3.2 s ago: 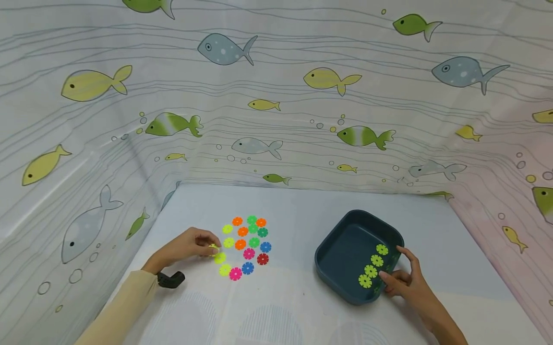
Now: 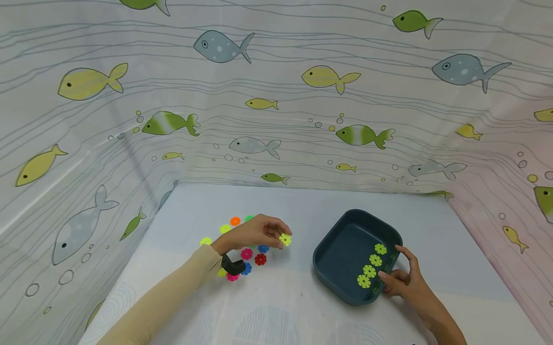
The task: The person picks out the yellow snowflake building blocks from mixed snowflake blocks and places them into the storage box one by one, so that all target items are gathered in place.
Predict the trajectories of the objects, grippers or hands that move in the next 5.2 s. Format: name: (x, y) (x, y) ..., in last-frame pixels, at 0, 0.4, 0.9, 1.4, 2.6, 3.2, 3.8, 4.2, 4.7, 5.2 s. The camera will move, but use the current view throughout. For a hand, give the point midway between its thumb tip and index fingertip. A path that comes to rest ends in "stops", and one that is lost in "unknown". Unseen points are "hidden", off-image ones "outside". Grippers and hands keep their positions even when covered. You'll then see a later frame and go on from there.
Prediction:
yellow snowflake block: (285, 240) (296, 241) (310, 243) (324, 245) (346, 249) (355, 258) (362, 266) (363, 272) (359, 279) (359, 285)
left hand: (281, 242) (293, 243) (307, 246) (320, 249) (345, 253) (353, 261) (360, 270) (360, 275) (358, 284) (358, 289)

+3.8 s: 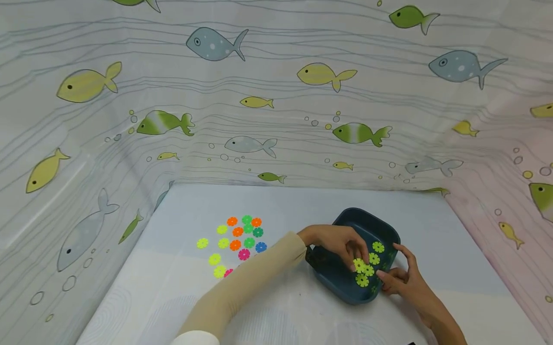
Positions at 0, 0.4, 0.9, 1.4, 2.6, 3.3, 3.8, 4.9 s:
yellow snowflake block: (359, 265) (361, 271) (357, 278) (356, 285) (353, 289) stops
left hand: (358, 269) (358, 274) (356, 283) (356, 289) (353, 285) (346, 262) (324, 256) (254, 244)

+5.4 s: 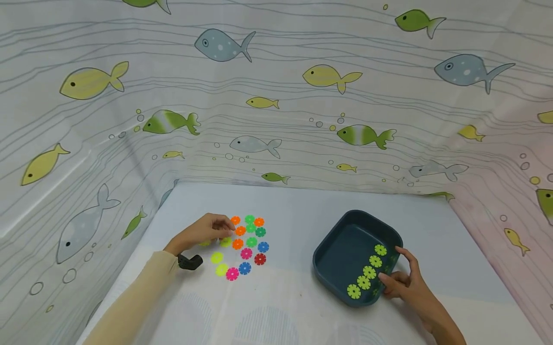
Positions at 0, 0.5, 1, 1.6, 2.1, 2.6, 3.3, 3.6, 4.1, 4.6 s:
yellow snowflake block: (206, 242) (207, 238) (204, 240) (205, 242) (208, 236) (218, 232) (235, 228) (243, 228) (259, 228) (272, 227)
left hand: (227, 234) (207, 238) (201, 243) (203, 241) (205, 237) (214, 234) (231, 230) (239, 229) (255, 229) (268, 230)

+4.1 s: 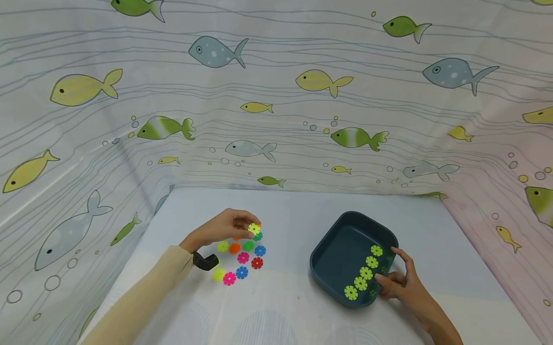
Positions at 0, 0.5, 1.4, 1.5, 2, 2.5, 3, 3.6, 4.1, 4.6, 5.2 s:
yellow snowflake block: (254, 229) (267, 228) (292, 233) (295, 232) (307, 233) (324, 233) (342, 234) (354, 238) (362, 241) stops
left hand: (250, 231) (263, 232) (290, 237) (292, 236) (304, 236) (322, 237) (339, 237) (353, 241) (361, 243) stops

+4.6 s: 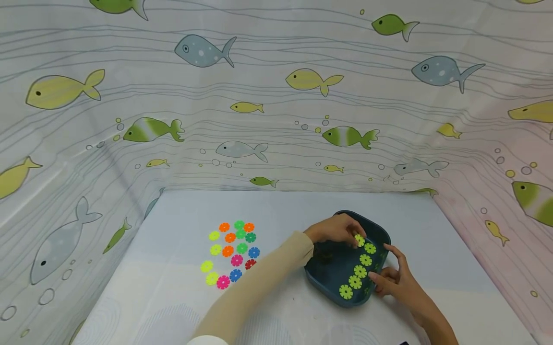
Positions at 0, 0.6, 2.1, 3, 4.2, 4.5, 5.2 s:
left hand: (358, 242) (358, 240) (364, 242) (341, 250) (281, 244) (262, 243) (223, 235)

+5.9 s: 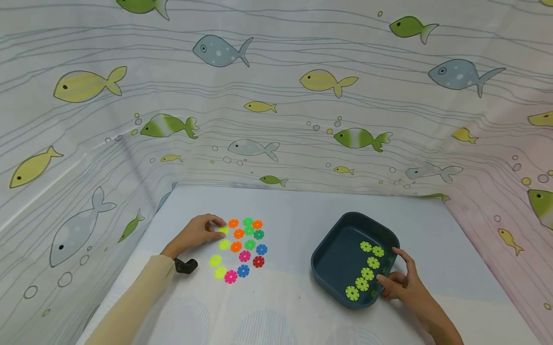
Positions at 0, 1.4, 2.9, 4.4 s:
yellow snowflake block: (223, 231) (221, 229) (242, 223) (273, 223)
left hand: (219, 232) (218, 232) (239, 225) (270, 226)

